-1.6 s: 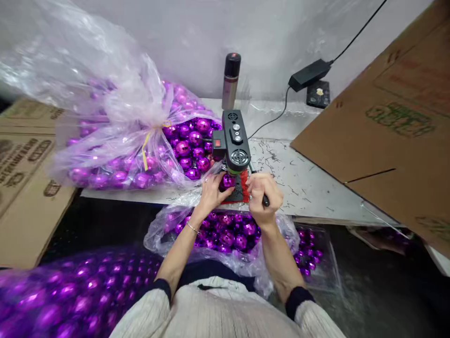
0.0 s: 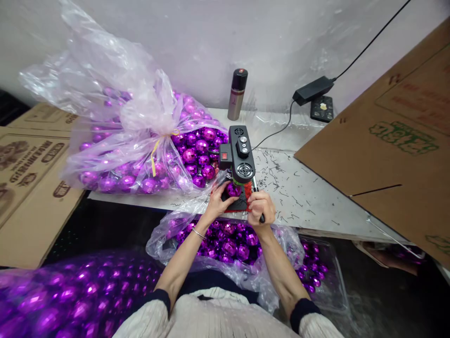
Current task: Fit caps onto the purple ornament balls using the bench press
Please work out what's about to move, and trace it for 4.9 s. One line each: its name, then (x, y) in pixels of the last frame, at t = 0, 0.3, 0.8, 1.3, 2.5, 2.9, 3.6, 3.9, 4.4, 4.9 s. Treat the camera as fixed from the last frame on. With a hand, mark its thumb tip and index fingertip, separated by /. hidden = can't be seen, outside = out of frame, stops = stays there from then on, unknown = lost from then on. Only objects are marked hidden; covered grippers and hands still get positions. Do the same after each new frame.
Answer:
purple ornament ball: (233, 190) (233, 206) hidden hidden hidden hidden hidden hidden hidden hidden
purple ornament ball: hidden (208, 172) (213, 168) (226, 186) (234, 188) (234, 188) hidden hidden hidden hidden
purple ornament ball: hidden hidden hidden (201, 180) (201, 180) (201, 180) (201, 180) (201, 179) (196, 171) (217, 188)
black press lever: (261, 214) (265, 212) (264, 212) (273, 204) (260, 215) (259, 215) (264, 212) (263, 211) (263, 212) (270, 208)
left hand: (238, 196)/(232, 181) (236, 224)/(229, 198) (218, 173)/(212, 159) (228, 189)/(223, 181) (238, 198)/(230, 182) (238, 198)/(231, 183) (219, 236)/(222, 217) (205, 182)/(203, 173) (201, 177)/(193, 162) (215, 186)/(214, 178)
right hand: (256, 203)/(247, 209) (258, 198)/(250, 207) (257, 200)/(248, 207) (262, 188)/(254, 201) (255, 207)/(245, 208) (255, 208)/(245, 209) (259, 198)/(250, 207) (258, 199)/(248, 207) (258, 199)/(248, 206) (262, 192)/(252, 203)

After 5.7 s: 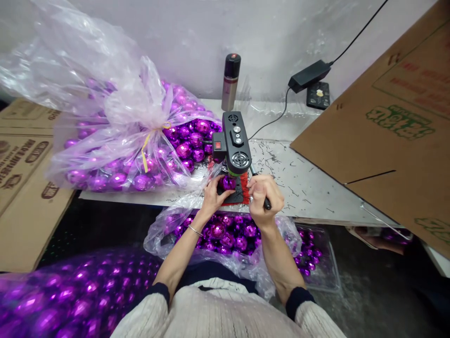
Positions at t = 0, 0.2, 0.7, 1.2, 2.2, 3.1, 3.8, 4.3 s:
purple ornament ball: hidden hidden hidden hidden hidden (200, 166) (227, 181) (229, 183)
black press lever: (265, 200) (264, 202) (256, 207) (255, 207) (261, 203) (265, 199) (266, 199) (258, 205)
left hand: (234, 191)/(224, 177) (235, 189)/(226, 174) (234, 191)/(227, 176) (234, 191)/(227, 175) (211, 222)/(209, 208) (198, 164)/(199, 159) (232, 189)/(223, 176) (234, 191)/(226, 176)
right hand: (255, 185)/(246, 195) (255, 187)/(246, 197) (249, 199)/(242, 202) (250, 200)/(241, 202) (255, 188)/(245, 199) (257, 183)/(248, 197) (257, 183)/(246, 194) (251, 193)/(243, 200)

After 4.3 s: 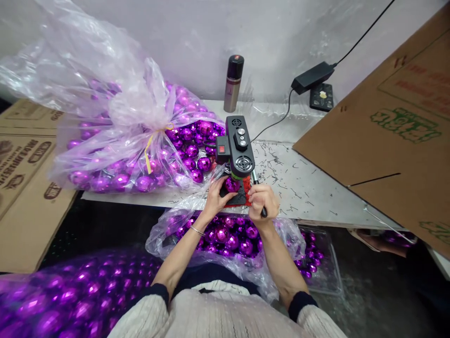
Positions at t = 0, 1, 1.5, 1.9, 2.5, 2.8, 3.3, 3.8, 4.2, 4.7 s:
purple ornament ball: hidden (203, 165) (203, 165) (207, 161) (219, 185) (228, 181) (232, 184) stops
black press lever: (262, 207) (261, 209) (266, 204) (265, 204) (272, 199) (271, 201) (271, 202) (259, 210) (258, 210) (267, 205)
left hand: (237, 193)/(229, 177) (237, 191)/(229, 176) (216, 213)/(211, 198) (208, 168)/(212, 155) (225, 185)/(219, 176) (232, 188)/(224, 173) (237, 192)/(230, 175) stops
right hand: (256, 196)/(247, 203) (255, 197)/(247, 204) (259, 189)/(249, 201) (260, 190)/(249, 202) (263, 181)/(254, 197) (262, 184)/(251, 196) (260, 186)/(251, 197) (255, 200)/(247, 204) (253, 203)/(246, 204) (259, 191)/(250, 201)

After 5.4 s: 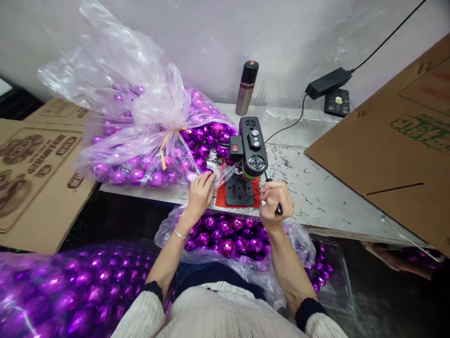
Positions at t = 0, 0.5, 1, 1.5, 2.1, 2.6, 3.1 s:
purple ornament ball: (207, 175) (218, 175) (235, 184) (241, 185) (242, 186) (242, 186) (235, 206)
black press lever: (277, 206) (276, 205) (277, 207) (276, 207) (269, 211) (263, 210) (281, 205)
left hand: (213, 186)/(217, 176) (214, 170)/(215, 165) (240, 188)/(233, 177) (246, 193)/(239, 177) (246, 194)/(239, 177) (246, 195)/(239, 178) (241, 218)/(235, 195)
right hand: (270, 190)/(260, 201) (270, 192)/(260, 201) (269, 192)/(260, 201) (268, 193)/(260, 201) (264, 202)/(255, 204) (261, 202)/(253, 205) (274, 187)/(263, 200)

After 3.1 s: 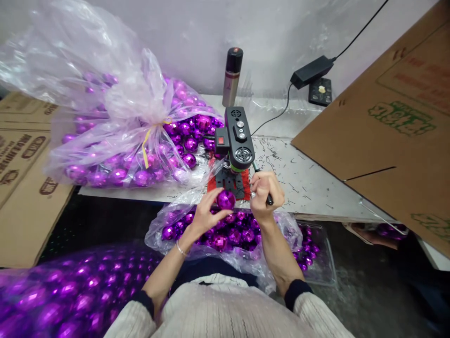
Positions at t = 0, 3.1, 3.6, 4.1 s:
black press lever: (268, 196) (265, 187) stops
open clear plastic bag of purple balls: (224, 235) (243, 264) (240, 248) (241, 242)
left hand: (231, 212)/(224, 189) (133, 223)/(136, 225) (146, 223)/(148, 217) (221, 278)/(226, 258)
right hand: (261, 180)/(251, 193) (398, 278)/(393, 261) unknown

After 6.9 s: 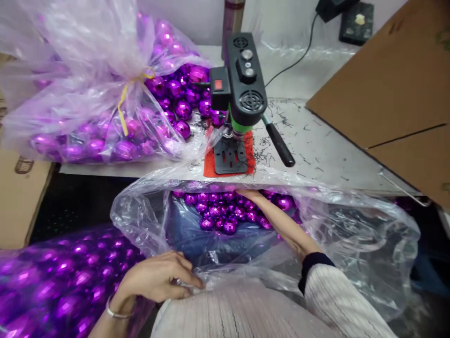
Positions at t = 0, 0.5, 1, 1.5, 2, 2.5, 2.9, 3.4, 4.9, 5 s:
purple ornament ball: (182, 131) (182, 131) (182, 131) (182, 131) (188, 119) (212, 151) (225, 149) (231, 150) (232, 170) (231, 185)
black press lever: (280, 146) (280, 146) (280, 146) (280, 146) (280, 146) (280, 146) (280, 146) (280, 146) (281, 159) (276, 163)
open clear plastic bag of purple balls: (246, 230) (251, 236) (248, 223) (249, 217) (243, 217) stops
left hand: (194, 295)/(205, 291) (211, 168)/(204, 189) (214, 164)/(206, 174) (194, 135)/(192, 137) (194, 126)/(190, 111) (212, 147)/(210, 146) (233, 155)/(222, 141) (239, 159)/(228, 142) (240, 184)/(230, 156) (237, 187)/(225, 154)

